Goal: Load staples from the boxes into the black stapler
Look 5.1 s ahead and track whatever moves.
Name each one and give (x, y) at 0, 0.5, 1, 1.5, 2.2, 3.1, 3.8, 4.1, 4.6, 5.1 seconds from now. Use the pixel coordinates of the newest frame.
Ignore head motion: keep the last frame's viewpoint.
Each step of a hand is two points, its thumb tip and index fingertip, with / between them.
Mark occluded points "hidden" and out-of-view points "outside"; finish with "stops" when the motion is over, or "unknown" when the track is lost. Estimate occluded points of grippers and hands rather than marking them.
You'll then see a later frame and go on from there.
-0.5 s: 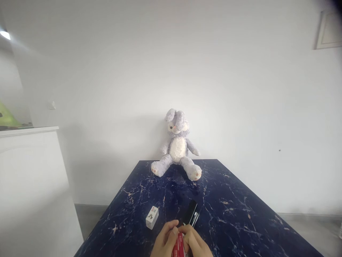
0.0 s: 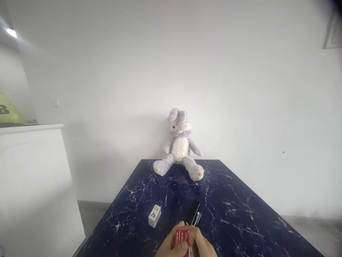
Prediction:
black stapler with orange button: (193, 215) (193, 215) (193, 215) (193, 215) (204, 222) (204, 222) (206, 222) (205, 224) stops
small white staple box: (155, 216) (155, 216) (154, 214) (168, 211) (182, 201) (189, 210) stops
red and white staple box: (192, 239) (203, 232) (183, 225) (186, 218) (186, 218) (188, 229) (189, 232) (189, 231) (188, 229) (187, 229)
red and white staple box: hidden (197, 227) (191, 229) (186, 230) (186, 230) (190, 242) (195, 240) stops
red and white staple box: hidden (192, 224) (189, 229) (186, 234) (186, 234) (187, 247) hidden hidden hidden hidden

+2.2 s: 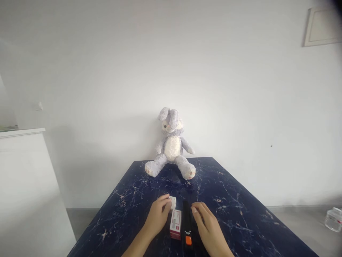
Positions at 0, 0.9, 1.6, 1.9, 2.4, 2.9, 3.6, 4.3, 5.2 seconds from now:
small white staple box: (172, 203) (178, 212) stops
red and white staple box: (176, 221) (177, 231) (178, 234) (178, 234) (178, 231) (177, 231) stops
red and white staple box: (175, 233) (176, 246) stops
red and white staple box: (175, 237) (176, 251) hidden hidden hidden hidden hidden hidden hidden
left hand: (171, 202)/(175, 200) (172, 240)/(176, 205) outside/(173, 230) (171, 254)/(178, 229) (171, 254)/(176, 219) outside/(170, 213) outside/(173, 218) outside/(174, 220) outside/(175, 222)
right hand: (195, 208)/(190, 211) (195, 209)/(191, 214) (195, 208)/(193, 217) (194, 209)/(193, 218) (191, 213)/(191, 216) (189, 219)/(187, 215) (189, 220)/(187, 218) stops

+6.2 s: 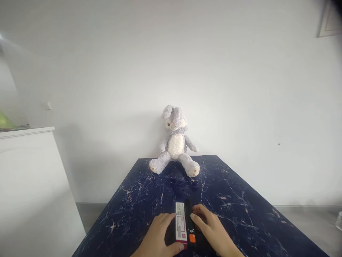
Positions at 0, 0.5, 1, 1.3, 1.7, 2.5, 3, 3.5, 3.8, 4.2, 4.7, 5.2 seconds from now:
black stapler with orange button: (190, 223) (190, 223) (194, 222) (197, 221) (186, 224) (184, 225) (184, 223) (184, 227) stops
red and white staple box: (181, 228) (172, 222) (180, 225) (179, 224) (180, 228) (168, 215) (158, 207) (158, 210) (164, 211) (182, 226) (189, 214) (188, 215)
red and white staple box: hidden (181, 233) (181, 233) (181, 233) (181, 233) (181, 233) (181, 233) (181, 233) (181, 233) (180, 232) (180, 232) (176, 224)
left hand: (181, 248)/(180, 215) (176, 233)/(172, 207) (180, 238)/(183, 223) (181, 240)/(182, 215) (181, 247)/(180, 213) (170, 216)/(172, 212) (153, 201)/(162, 199) (160, 206)/(164, 212) (170, 216)/(170, 217) (179, 233)/(185, 231) (180, 247)/(182, 222) (174, 220)/(179, 227)
right hand: (193, 214)/(191, 214) (193, 214)/(191, 214) (193, 213)/(191, 214) (193, 213)/(193, 214) (193, 213)/(192, 216) (193, 213)/(191, 218) (192, 212)/(191, 217) (192, 219)/(188, 208) (189, 230)/(183, 214) (191, 238)/(181, 225) (192, 223)/(192, 218) (190, 223)/(190, 212)

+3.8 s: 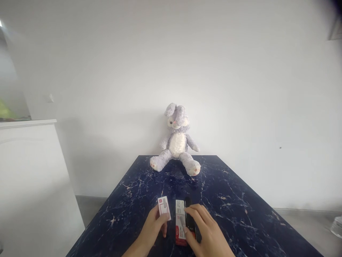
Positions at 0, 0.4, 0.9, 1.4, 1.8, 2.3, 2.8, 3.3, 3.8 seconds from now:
red and white staple box: (164, 208) (182, 223) (190, 212) (189, 213) (189, 213) (179, 226) (180, 226) (180, 229) (180, 229)
red and white staple box: (181, 227) (181, 228) (181, 229) (178, 221) (177, 224) (162, 208) (165, 206) (169, 209) (174, 217)
left hand: (171, 213)/(171, 214) (180, 230)/(185, 228) (180, 243)/(182, 219) (174, 217)/(179, 224) (178, 235)/(180, 215) (161, 203)/(161, 203) (165, 206)/(162, 201) (166, 206)/(162, 210) (173, 217)/(171, 221)
right hand: (190, 227)/(184, 212) (191, 235)/(182, 222) (192, 221)/(192, 216) (191, 220)/(191, 210) (191, 221)/(189, 210) (187, 238)/(178, 224) (186, 238)/(175, 222) (190, 220)/(187, 203) (190, 215)/(190, 199)

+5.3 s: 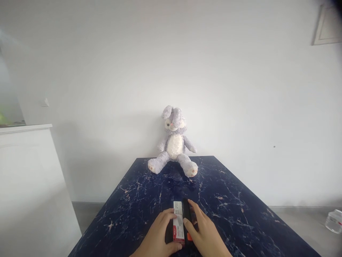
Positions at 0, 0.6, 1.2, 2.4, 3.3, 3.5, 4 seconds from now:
black stapler with orange button: (188, 216) (187, 216) (186, 218) (244, 189) (248, 198) stops
small white staple box: (178, 206) (178, 206) (178, 206) (230, 185) stops
red and white staple box: hidden hidden (179, 241) hidden (237, 201) stops
red and white staple box: (178, 226) (178, 226) (178, 225) (235, 193) (238, 195) stops
red and white staple box: hidden hidden (178, 245) hidden (237, 205) stops
left hand: (177, 250)/(179, 219) (179, 243)/(181, 216) (179, 254)/(175, 208) (222, 202)/(213, 189) (185, 227)/(193, 218) stops
right hand: (188, 217)/(187, 200) (188, 217)/(188, 200) (187, 216)/(187, 200) (238, 189)/(242, 182) (189, 226)/(180, 210) stops

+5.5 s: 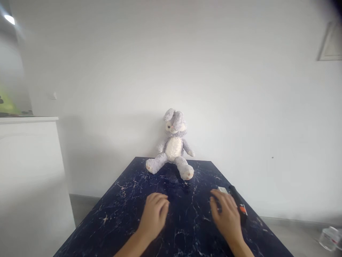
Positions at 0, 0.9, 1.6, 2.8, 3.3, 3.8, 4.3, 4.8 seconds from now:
black stapler with orange button: (239, 204) (194, 199) (135, 196) (136, 192) (136, 192) (136, 192) (136, 192) (138, 195)
small white staple box: (222, 191) (183, 192) (134, 187) stops
red and white staple box: hidden (187, 210) hidden hidden hidden hidden (130, 199) (130, 199)
red and white staple box: hidden (188, 202) (128, 196) (129, 200) (124, 201) (126, 201) (127, 194) (121, 202)
left hand: (173, 207)/(177, 209) (132, 200)/(135, 205) (128, 199)/(130, 198) (127, 197)/(126, 198) (121, 194)/(122, 191) (122, 195)/(123, 192) (120, 193)/(120, 190) (117, 195)/(118, 193)
right hand: (207, 203)/(202, 197) (196, 204)/(196, 199) (142, 201)/(141, 197) (141, 196)/(139, 198) (137, 204)/(133, 202) (137, 202)/(135, 204) (153, 191)/(151, 188) (149, 198)/(146, 192)

